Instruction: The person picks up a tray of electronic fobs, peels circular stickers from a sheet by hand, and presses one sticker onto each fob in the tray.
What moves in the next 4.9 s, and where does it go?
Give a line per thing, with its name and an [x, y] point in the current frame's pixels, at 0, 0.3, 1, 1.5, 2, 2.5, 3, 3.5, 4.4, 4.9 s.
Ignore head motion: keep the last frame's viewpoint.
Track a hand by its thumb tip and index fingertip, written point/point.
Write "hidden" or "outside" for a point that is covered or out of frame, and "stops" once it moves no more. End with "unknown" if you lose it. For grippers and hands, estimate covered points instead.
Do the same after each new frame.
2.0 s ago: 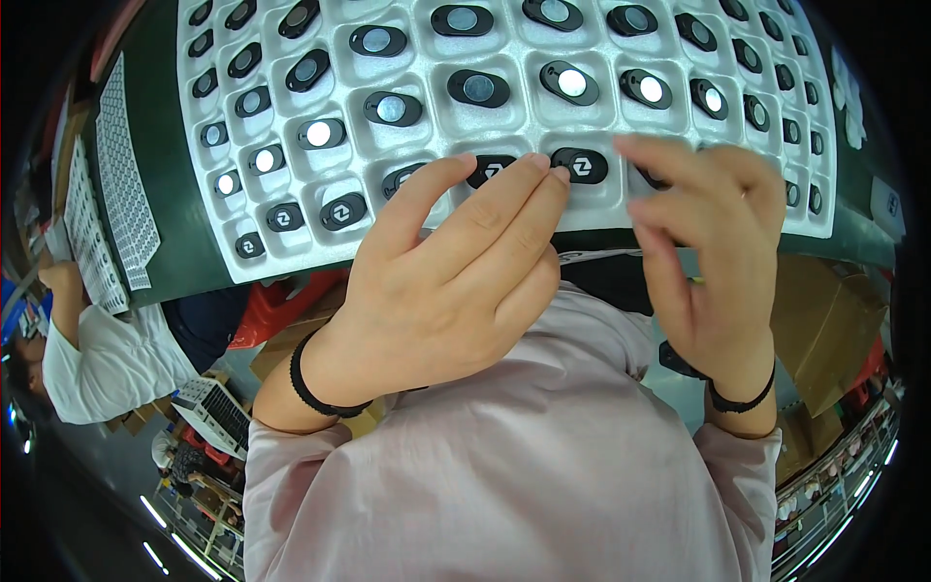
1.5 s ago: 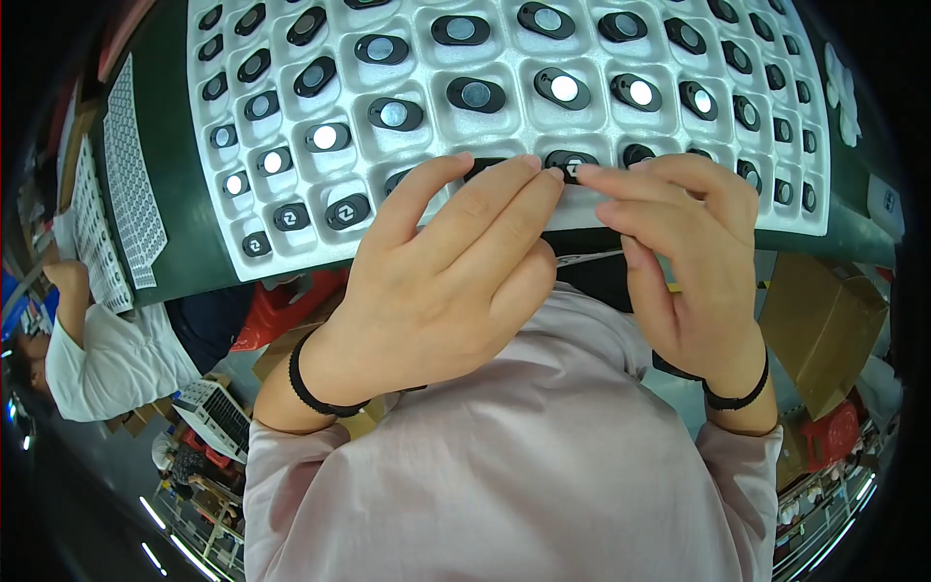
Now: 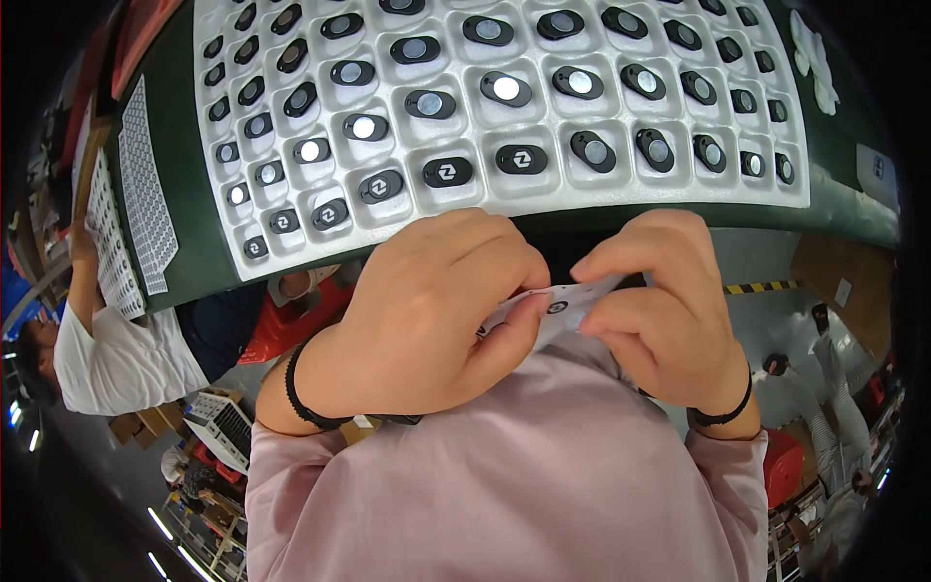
white sticker sheet: [553, 308] [587, 267] [590, 238] hidden hidden hidden hidden hidden hidden hidden
round black logo sticker: hidden hidden hidden hidden [600, 175] [638, 159] [595, 159] [594, 162] [591, 159] [603, 151]
left hand: [518, 300]/[526, 296] [505, 296]/[524, 292] [515, 258]/[521, 255] [529, 234]/[522, 234] [540, 241]/[531, 237] stops
right hand: [599, 312]/[599, 313] [630, 188]/[644, 155] [642, 159]/[637, 125] [633, 154]/[629, 138] [623, 228]/[613, 183] [651, 218]/[648, 171] [627, 156]/[631, 147] [616, 153]/[624, 146] [611, 155]/[615, 146] [646, 230]/[634, 223]

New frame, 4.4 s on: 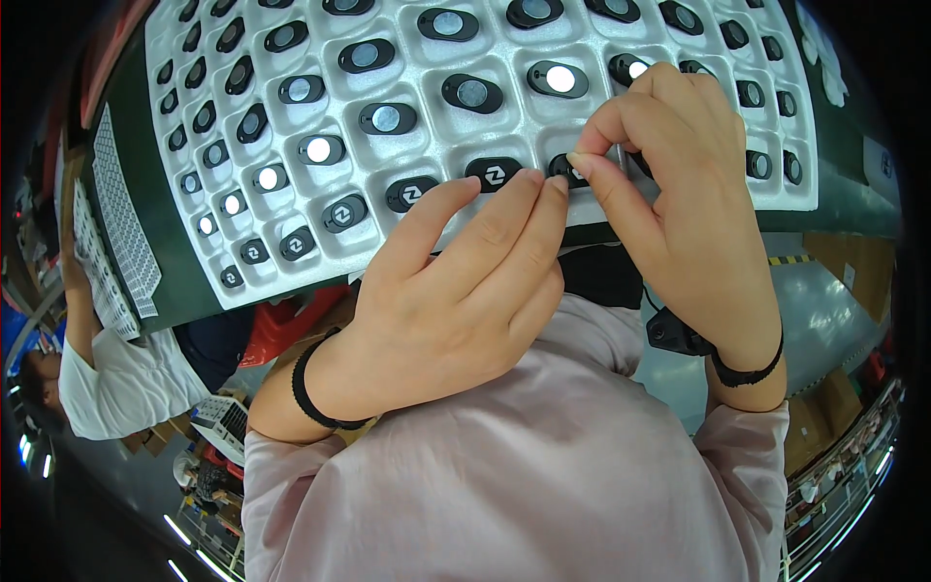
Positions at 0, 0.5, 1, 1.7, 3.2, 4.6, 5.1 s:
white sticker sheet: hidden hidden [590, 270] [590, 326] [575, 346] [645, 342] [722, 334]
left hand: [517, 261]/[507, 266] [518, 261]/[508, 267] [511, 264]/[525, 257] [507, 299]/[514, 297] [417, 244]/[416, 250] [600, 326]/[599, 304] [707, 298]/[715, 279]
right hand: [599, 167]/[603, 159] [638, 244]/[624, 243] [651, 242]/[649, 233] [625, 325]/[660, 329] [664, 337]/[706, 344] [738, 312]/[752, 325] [774, 336]/[779, 351]

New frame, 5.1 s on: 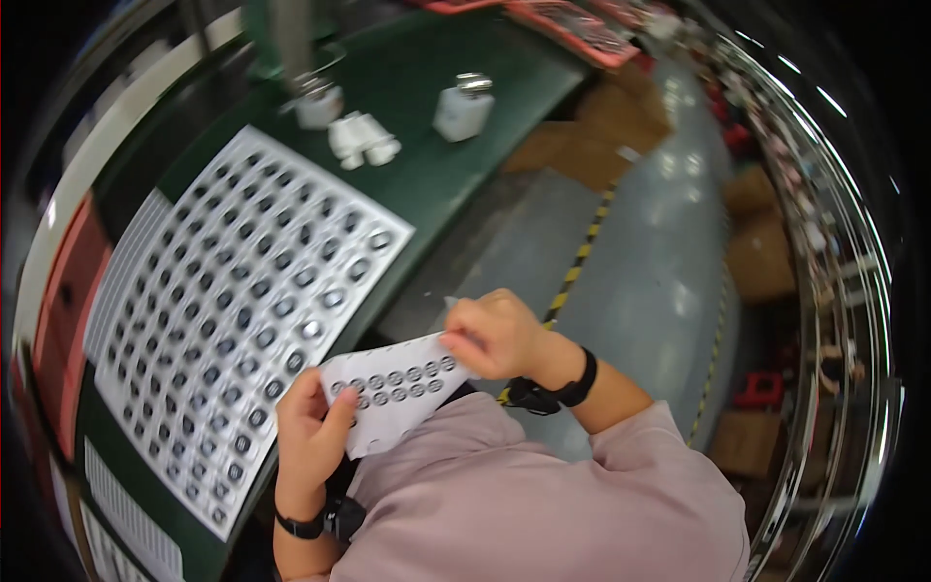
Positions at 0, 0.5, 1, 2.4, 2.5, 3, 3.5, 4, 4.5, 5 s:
white sticker sheet: [393, 390] [480, 349] [386, 437] [323, 452] [328, 451] [329, 433] [319, 424] [322, 407] [331, 385] [336, 386]
black oval fob: [313, 329] [313, 329] [313, 329] [313, 329] [313, 329] [313, 329] [314, 368] stops
round black logo sticker: hidden hidden hidden hidden hidden hidden hidden [307, 377] [308, 366] [298, 353]
left hand: [354, 393]/[353, 380] [437, 343]/[429, 341] [359, 446]/[344, 450] [319, 464]/[316, 474] [324, 466]/[320, 473] [319, 476]/[312, 467] [312, 462]/[303, 463] [311, 434]/[304, 434] [319, 420]/[310, 415] [310, 415]/[305, 413]
right hand: [438, 340]/[453, 338] [536, 328]/[551, 330] [416, 416]/[424, 394] [339, 458]/[327, 453] [340, 455]/[331, 449] [304, 369]/[283, 355] [308, 372]/[278, 366] [342, 391]/[309, 381] [345, 387]/[308, 366] [313, 353]/[291, 334]

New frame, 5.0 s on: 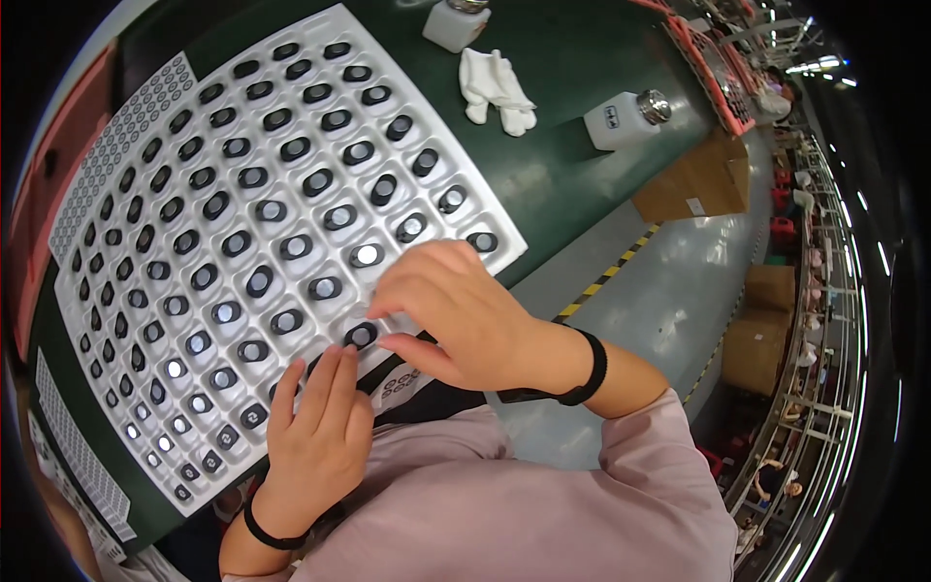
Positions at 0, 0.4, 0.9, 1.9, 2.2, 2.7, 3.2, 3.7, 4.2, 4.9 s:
white sticker sheet: [399, 386] [409, 385] [388, 402] [387, 407] [386, 409] [387, 409] [389, 409] [386, 413] [389, 429] [399, 444]
round black logo sticker: [369, 335] [362, 320] [362, 340] [354, 360] stops
left hand: [353, 410]/[348, 406] [354, 415]/[353, 407] [357, 432]/[345, 424] [359, 431]/[350, 437] [357, 430]/[349, 438] [363, 430]/[350, 430] [367, 433]/[352, 427] [363, 434]/[352, 428] [358, 449]/[356, 439] [395, 473]/[390, 461]
right hand: [392, 344]/[376, 317] [376, 316]/[381, 305] [371, 330]/[374, 323] [368, 344]/[367, 340] [366, 343]/[365, 340] [366, 345]/[364, 341] [369, 344]/[364, 340] [412, 380]/[389, 387] [406, 429]/[410, 419] [414, 456]/[437, 450]

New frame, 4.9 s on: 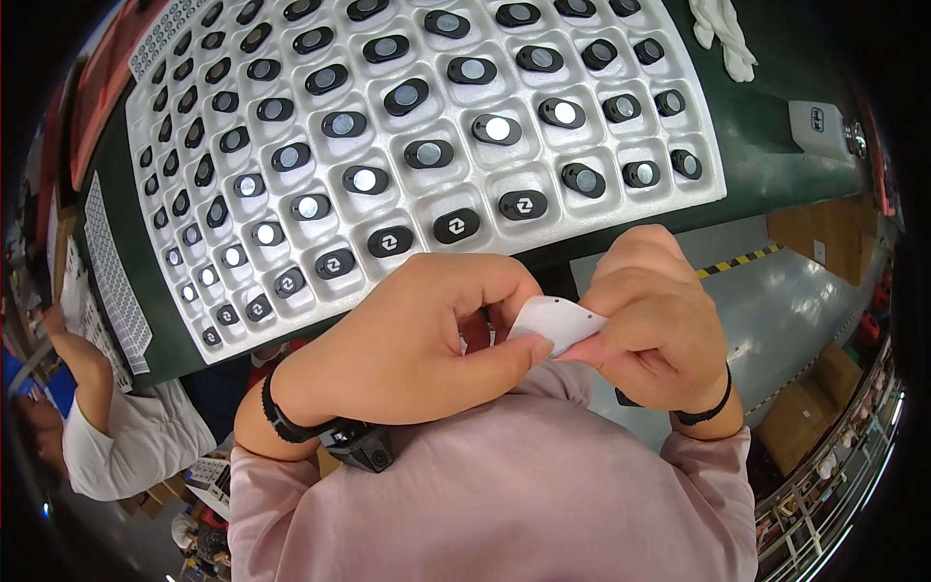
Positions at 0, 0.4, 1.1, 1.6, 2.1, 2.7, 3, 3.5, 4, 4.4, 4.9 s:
white sticker sheet: [550, 323] [542, 322] [585, 296] [586, 271] [582, 265] [583, 263] [584, 264] [585, 263] [584, 263] [584, 266] [592, 269]
left hand: [529, 358]/[529, 340] [524, 337]/[517, 324] [514, 329]/[519, 319] [532, 292]/[528, 282] [536, 278]/[531, 271] [538, 276]/[534, 270] [539, 279]/[534, 272] [539, 280]/[534, 272] [541, 279]/[534, 272] [545, 276]/[533, 271] [536, 281]/[550, 269]
right hand: [555, 345]/[599, 347] [560, 345]/[577, 341] [606, 195]/[604, 165] [615, 187]/[619, 156] [611, 178]/[620, 171] [607, 174]/[616, 168] [607, 175]/[613, 168] [606, 176]/[611, 168] [638, 201]/[632, 195] [630, 254]/[605, 250] [624, 276]/[659, 257]

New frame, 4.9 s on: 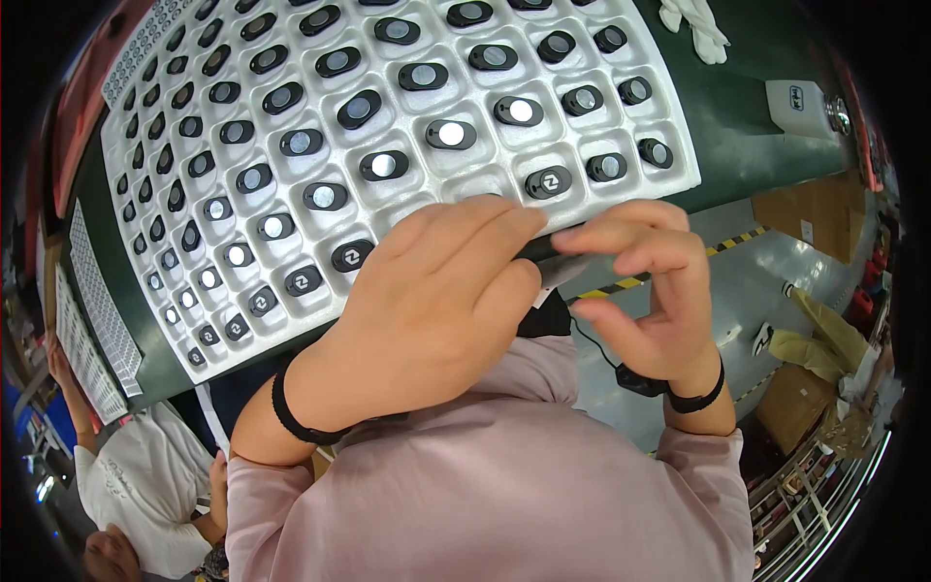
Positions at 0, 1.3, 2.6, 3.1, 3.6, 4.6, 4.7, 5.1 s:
white sticker sheet: [557, 274] [520, 322] hidden hidden hidden [588, 267] [599, 258] [583, 289]
left hand: [501, 289]/[511, 277] [512, 346]/[511, 327] [556, 250]/[548, 244] [557, 253]/[549, 247] [559, 254]/[549, 247] [550, 255]/[554, 249] [558, 261]/[566, 253] [586, 320]/[604, 285]
right hand: [594, 276]/[627, 258] [558, 346]/[568, 339] [618, 156]/[629, 151] [619, 157]/[629, 150] unknown

